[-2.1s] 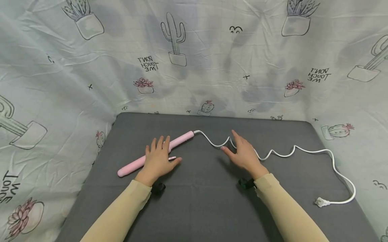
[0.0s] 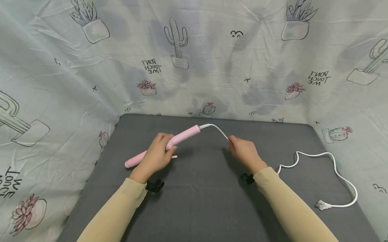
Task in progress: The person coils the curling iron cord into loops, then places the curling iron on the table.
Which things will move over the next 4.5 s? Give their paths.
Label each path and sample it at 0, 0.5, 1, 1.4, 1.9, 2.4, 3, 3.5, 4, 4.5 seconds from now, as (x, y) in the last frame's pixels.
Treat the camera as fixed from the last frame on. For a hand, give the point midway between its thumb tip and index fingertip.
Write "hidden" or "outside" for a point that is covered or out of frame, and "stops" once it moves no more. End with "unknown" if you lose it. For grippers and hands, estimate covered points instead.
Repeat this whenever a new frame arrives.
pink curling iron with white cord: (165, 146) (170, 145) (179, 142) (177, 143) (172, 146) (176, 150) (181, 147) (169, 139) (158, 143) (160, 149)
left hand: (173, 143) (180, 143) (190, 137) (190, 137) (189, 145) (190, 154) (191, 150) (178, 135) (170, 135) (177, 146)
right hand: (227, 143) (227, 145) (215, 155) (211, 158) (209, 153) (209, 149) (206, 148) (210, 153) (214, 161) (214, 155)

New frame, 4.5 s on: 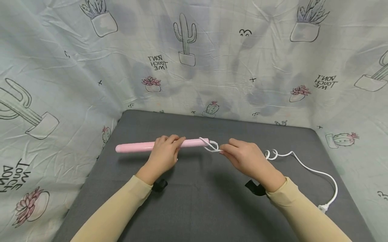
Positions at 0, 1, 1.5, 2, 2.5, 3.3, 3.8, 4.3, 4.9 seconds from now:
pink curling iron with white cord: (164, 145) (184, 158) (184, 153) (175, 143) (170, 142) (161, 144) (169, 154) (176, 161) (180, 161)
left hand: (180, 144) (194, 164) (193, 157) (185, 143) (179, 135) (176, 137) (186, 155) (193, 166) (194, 165)
right hand: (217, 154) (218, 142) (213, 146) (212, 152) (210, 155) (208, 162) (213, 153) (220, 147) (223, 144)

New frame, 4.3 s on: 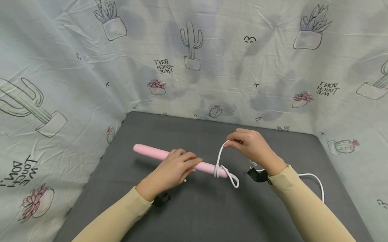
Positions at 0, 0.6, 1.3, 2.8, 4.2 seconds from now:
pink curling iron with white cord: (181, 161) (184, 161) (185, 159) (167, 148) (182, 160)
left hand: (197, 166) (198, 165) (199, 163) (180, 142) (194, 163)
right hand: (225, 147) (227, 145) (231, 139) (215, 167) (217, 150)

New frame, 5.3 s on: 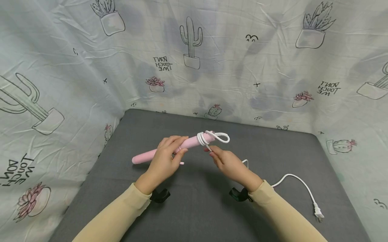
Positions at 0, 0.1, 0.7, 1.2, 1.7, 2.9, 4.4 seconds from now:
pink curling iron with white cord: (175, 149) (173, 146) (164, 143) (164, 146) (175, 157) (185, 163) (178, 151)
left hand: (185, 145) (182, 141) (172, 135) (179, 141) (191, 159) (202, 169) (195, 150)
right hand: (204, 154) (205, 155) (207, 166) (205, 166) (215, 151) (220, 157) (209, 165)

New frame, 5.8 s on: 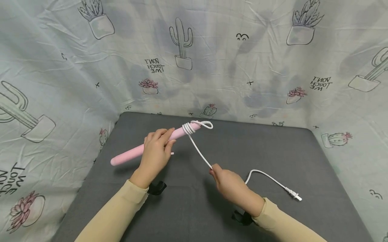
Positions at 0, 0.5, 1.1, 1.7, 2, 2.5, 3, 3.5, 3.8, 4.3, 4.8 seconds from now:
pink curling iron with white cord: (158, 143) (159, 151) (173, 159) (179, 158) (178, 157) (183, 158) (177, 154) (173, 151) (172, 150) (167, 150) (168, 153)
left hand: (173, 136) (179, 146) (190, 163) (194, 163) (192, 162) (196, 162) (190, 157) (186, 148) (186, 146) (183, 145) (186, 151)
right hand: (210, 176) (210, 181) (211, 149) (216, 147) (223, 147) (224, 147) (208, 164) (200, 173) (203, 172) (204, 178) (207, 172)

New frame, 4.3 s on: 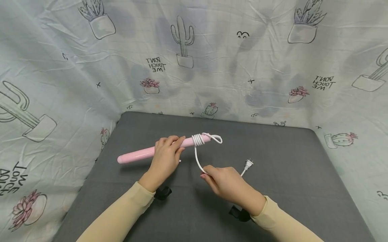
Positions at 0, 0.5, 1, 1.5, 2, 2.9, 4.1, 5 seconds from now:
pink curling iron with white cord: (166, 149) (167, 151) (175, 160) (181, 163) (182, 161) (172, 150) (169, 151) (174, 157)
left hand: (182, 144) (186, 150) (192, 164) (196, 169) (196, 166) (185, 150) (186, 148) (194, 160)
right hand: (202, 177) (205, 171) (211, 157) (218, 149) (214, 151) (204, 161) (205, 173) (205, 163)

